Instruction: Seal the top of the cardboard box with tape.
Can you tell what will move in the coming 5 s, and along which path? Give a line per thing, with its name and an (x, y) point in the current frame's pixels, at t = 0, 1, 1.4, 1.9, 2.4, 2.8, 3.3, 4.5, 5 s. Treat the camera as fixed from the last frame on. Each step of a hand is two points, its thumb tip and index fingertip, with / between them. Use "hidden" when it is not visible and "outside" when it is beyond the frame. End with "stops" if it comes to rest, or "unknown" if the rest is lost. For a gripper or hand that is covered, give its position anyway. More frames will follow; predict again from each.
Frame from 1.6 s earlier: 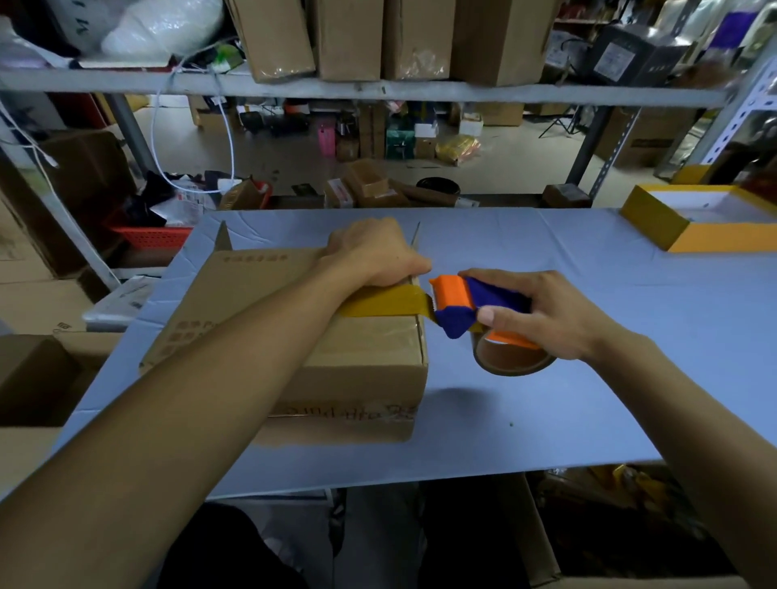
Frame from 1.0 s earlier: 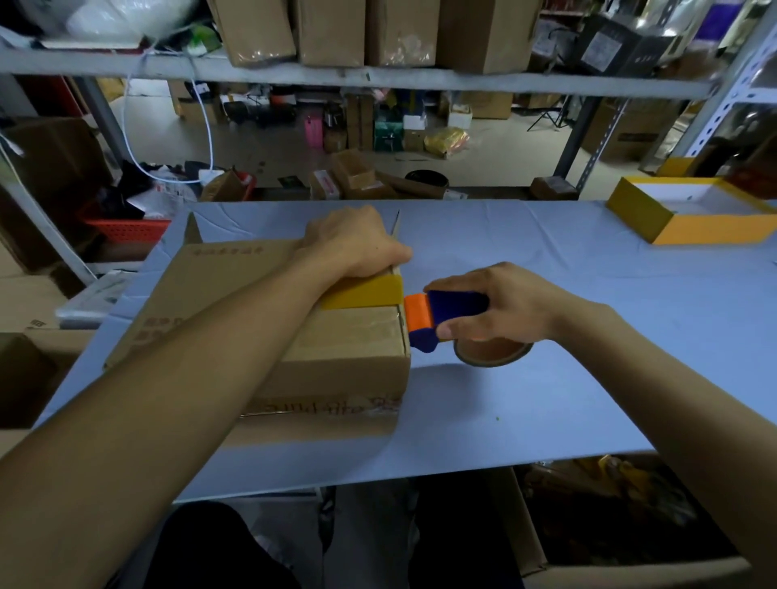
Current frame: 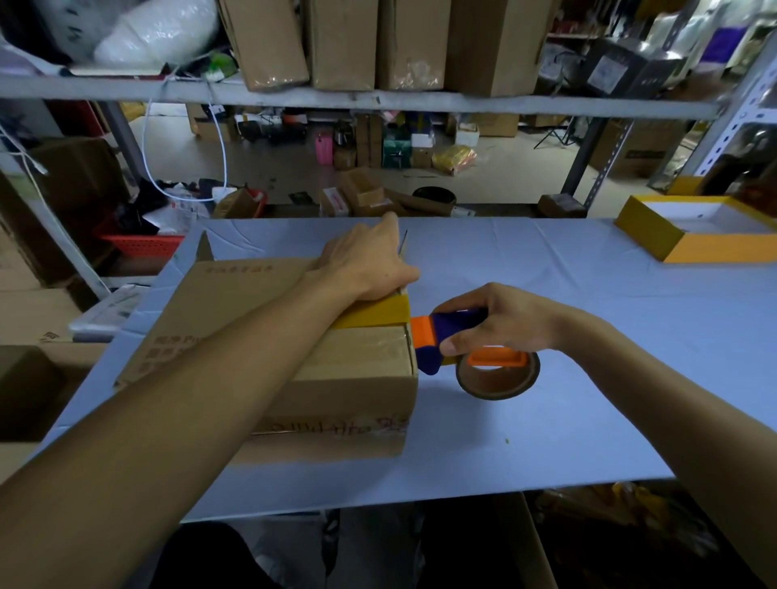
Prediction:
large cardboard box with red print: (279, 352) (279, 352) (287, 350) (289, 330) (288, 333) (270, 346) (256, 361) (270, 342) (270, 342)
blue and orange tape dispenser: (469, 345) (478, 329) (492, 379) (492, 379) (492, 379) (492, 379) (477, 318) (409, 221) (417, 224)
left hand: (411, 268)/(390, 248) (440, 280)/(436, 285) (425, 379)/(390, 297) (325, 350)/(332, 332) (333, 353)/(333, 333) (310, 408)/(327, 329) (377, 346)/(364, 337) (369, 250)/(368, 237) (359, 262)/(360, 250)
right hand: (442, 340)/(431, 313) (491, 339)/(474, 299) (454, 284)/(431, 272) (350, 333)/(340, 313) (351, 335)/(344, 319) (388, 319)/(378, 302) (491, 317)/(472, 273) (419, 256)/(412, 201) (423, 263)/(416, 211)

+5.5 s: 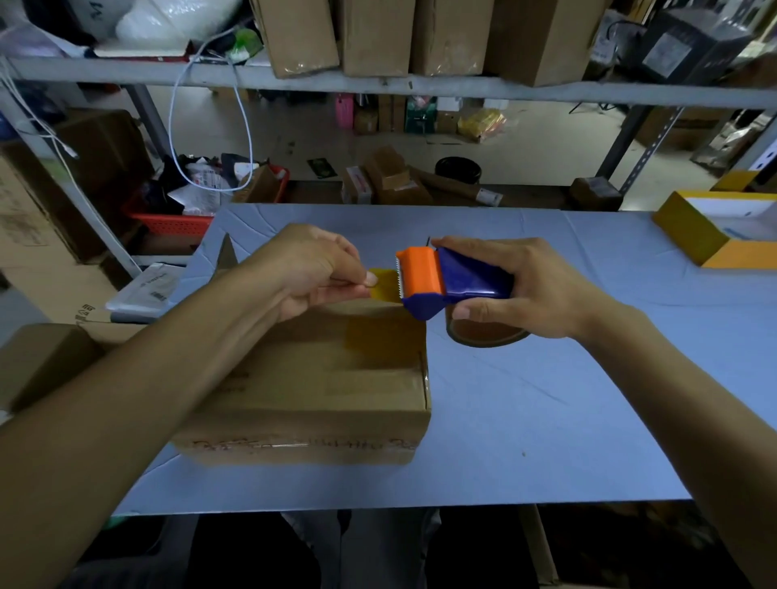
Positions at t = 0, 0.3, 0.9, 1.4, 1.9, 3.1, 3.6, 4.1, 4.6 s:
blue and orange tape dispenser: (455, 287) (484, 288) (477, 302) (471, 307) (474, 312) (501, 324) (463, 331) (465, 337) (465, 342)
left hand: (369, 281)/(363, 262) (348, 277)/(339, 259) (342, 290)/(342, 275) (347, 295)/(366, 251) (370, 285)/(386, 277) (432, 297)/(426, 293) (443, 323)/(429, 291) stops
right hand: (458, 301)/(442, 233) (478, 311)/(469, 235) (491, 323)/(459, 261) (472, 326)/(454, 265) (466, 313)/(458, 266) (500, 330)/(486, 283) (454, 350)/(443, 296) (463, 358)/(445, 304) (465, 353)/(445, 299)

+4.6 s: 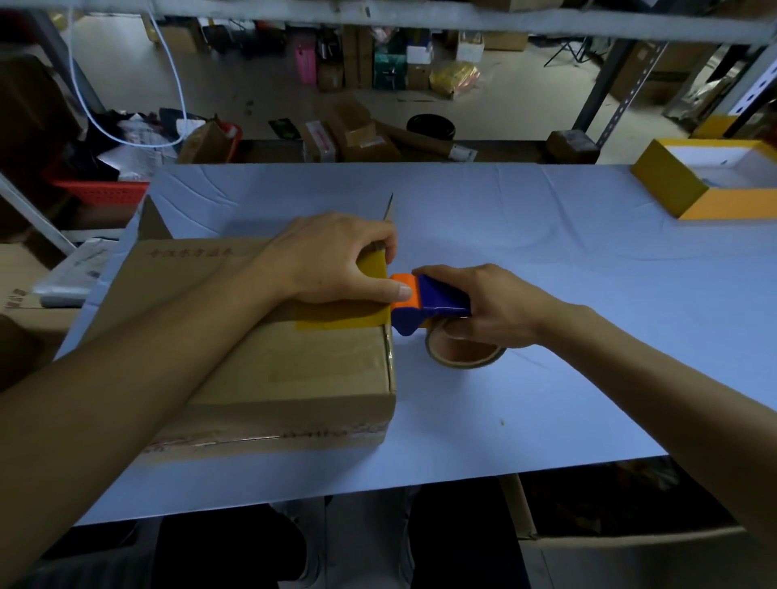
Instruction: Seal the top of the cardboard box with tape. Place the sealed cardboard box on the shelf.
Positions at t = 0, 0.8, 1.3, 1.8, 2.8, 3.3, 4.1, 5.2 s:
large cardboard box with red print: (249, 344) (249, 344) (254, 337) (256, 308) (263, 310) (268, 302) (262, 295) (169, 162)
blue and orange tape dispenser: (437, 310) (469, 281) (483, 288) stops
left hand: (409, 288)/(396, 255) (423, 296)/(412, 261) (373, 379)/(365, 271) (299, 322)/(284, 262) (286, 341)/(271, 265) (240, 262)/(214, 205) (201, 229)/(171, 189) (149, 260)/(110, 187)
right hand: (438, 322)/(415, 263) (475, 296)/(472, 239) (480, 253)/(482, 220) (303, 311)/(303, 278) (282, 343)/(307, 279) (294, 339)/(305, 277) (373, 263)/(362, 220) (249, 227)/(218, 167)

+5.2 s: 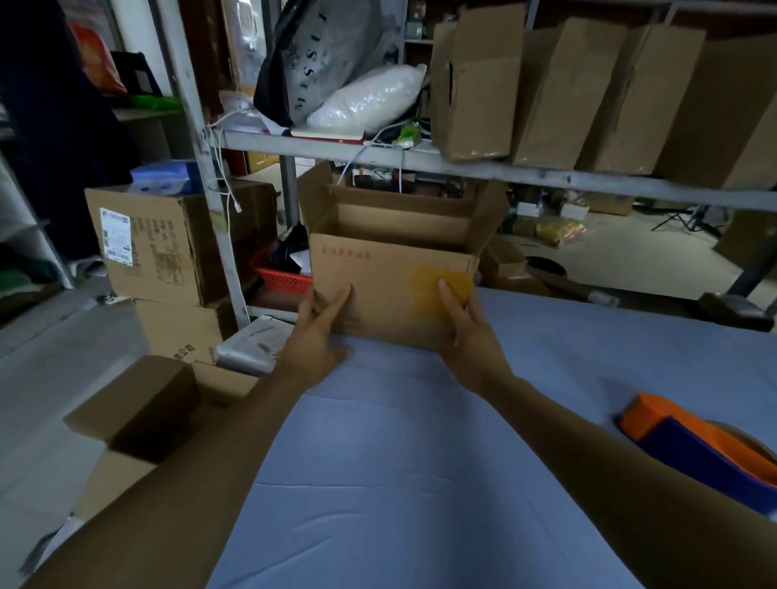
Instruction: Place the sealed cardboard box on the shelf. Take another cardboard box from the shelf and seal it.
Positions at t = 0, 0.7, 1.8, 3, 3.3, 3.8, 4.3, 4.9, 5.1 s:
blue and orange tape dispenser: (702, 452) (702, 452) (702, 452) (691, 447) outside outside outside outside outside
small plain cardboard box: (477, 85) (477, 85) outside (588, 557) (590, 573) stops
left hand: (345, 347)/(344, 281) (436, 208)/(416, 102) (513, 60)/outside (657, 473)/(613, 470) (672, 397)/(659, 401) (751, 464)/(754, 469) (728, 440)/(743, 461) (635, 433)/(627, 441) (643, 452)/(624, 461)
right hand: (442, 334)/(442, 280) (549, 155)/(579, 88) (508, 32)/outside (731, 474)/(697, 413) outside outside outside outside outside

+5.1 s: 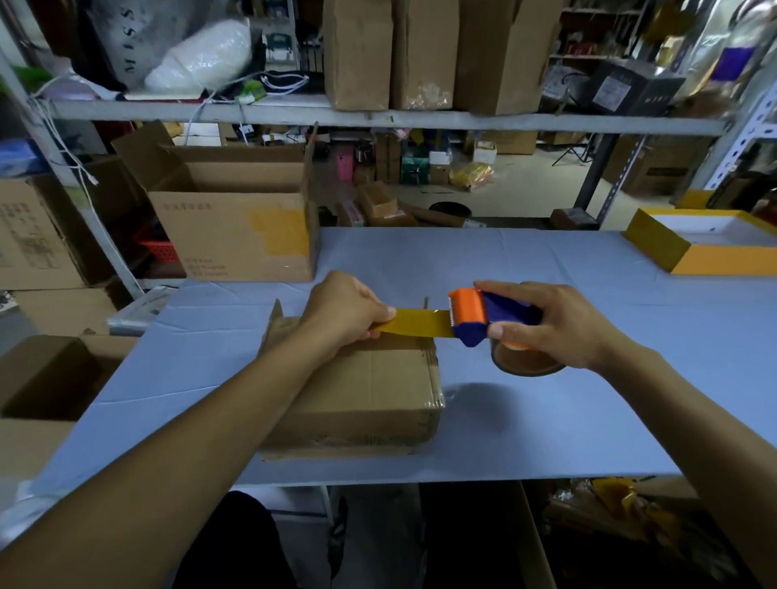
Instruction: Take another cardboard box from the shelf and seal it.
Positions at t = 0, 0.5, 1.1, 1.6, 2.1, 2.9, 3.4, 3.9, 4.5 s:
blue and orange tape dispenser: (501, 323) (492, 336) (489, 343) (487, 347) (473, 341) (478, 312) (470, 321) (482, 336) (497, 343)
small plain cardboard box: (352, 386) (352, 386) (352, 386) (352, 386) (352, 386) (352, 386) (352, 386) (350, 368) (330, 336)
left hand: (394, 308)/(383, 317) (389, 318)/(357, 310) (442, 308)/(406, 329) (437, 319)/(404, 333) (432, 323)/(406, 333) (433, 301)/(410, 320) (421, 315)/(390, 336) (446, 349)/(404, 313) (354, 378)/(354, 296)
right hand: (491, 323)/(480, 278) (481, 338)/(471, 297) (482, 343)/(469, 303) (479, 351)/(464, 310) (456, 347)/(440, 309) (479, 339)/(490, 289) (481, 340)/(479, 301) (490, 359)/(477, 318) (410, 346)/(395, 347)

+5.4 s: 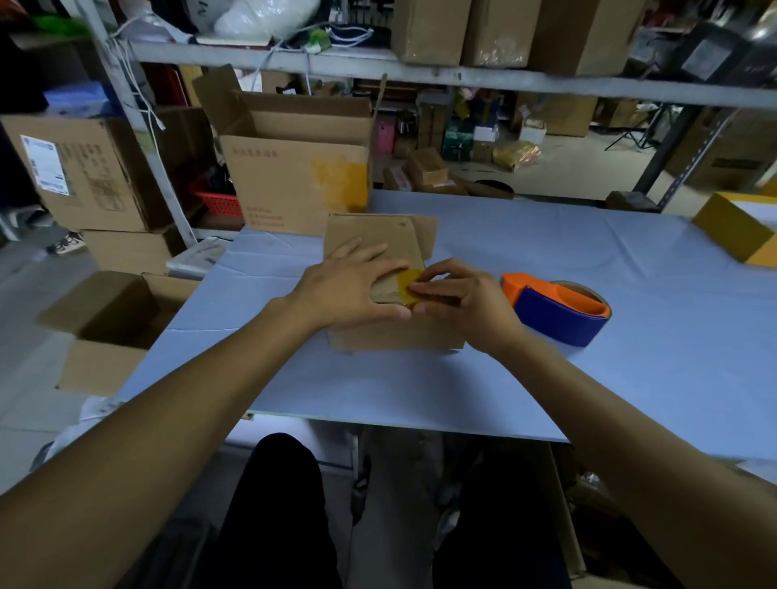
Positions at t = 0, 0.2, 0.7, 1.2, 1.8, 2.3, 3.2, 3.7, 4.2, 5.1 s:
blue and orange tape dispenser: (556, 308) (556, 308) (556, 308) (544, 301) (562, 271) (533, 274) (558, 310) (541, 319) (556, 320) (545, 325)
small plain cardboard box: (386, 282) (386, 284) (394, 290) (428, 295) (413, 327) stops
left hand: (412, 313)/(408, 257) (400, 323)/(406, 259) (436, 306)/(419, 261) (489, 322)/(491, 271) (487, 222)/(488, 248) (474, 261)/(479, 253) (446, 291)/(441, 282) (496, 283)/(485, 294) stops
right hand: (420, 306)/(413, 284) (422, 313)/(415, 289) (442, 305)/(436, 290) (553, 319)/(542, 277) (553, 292)/(566, 230) (523, 301)/(532, 229) (550, 297)/(538, 269) (535, 304)/(517, 280) (552, 310)/(538, 284) (515, 316)/(503, 297)

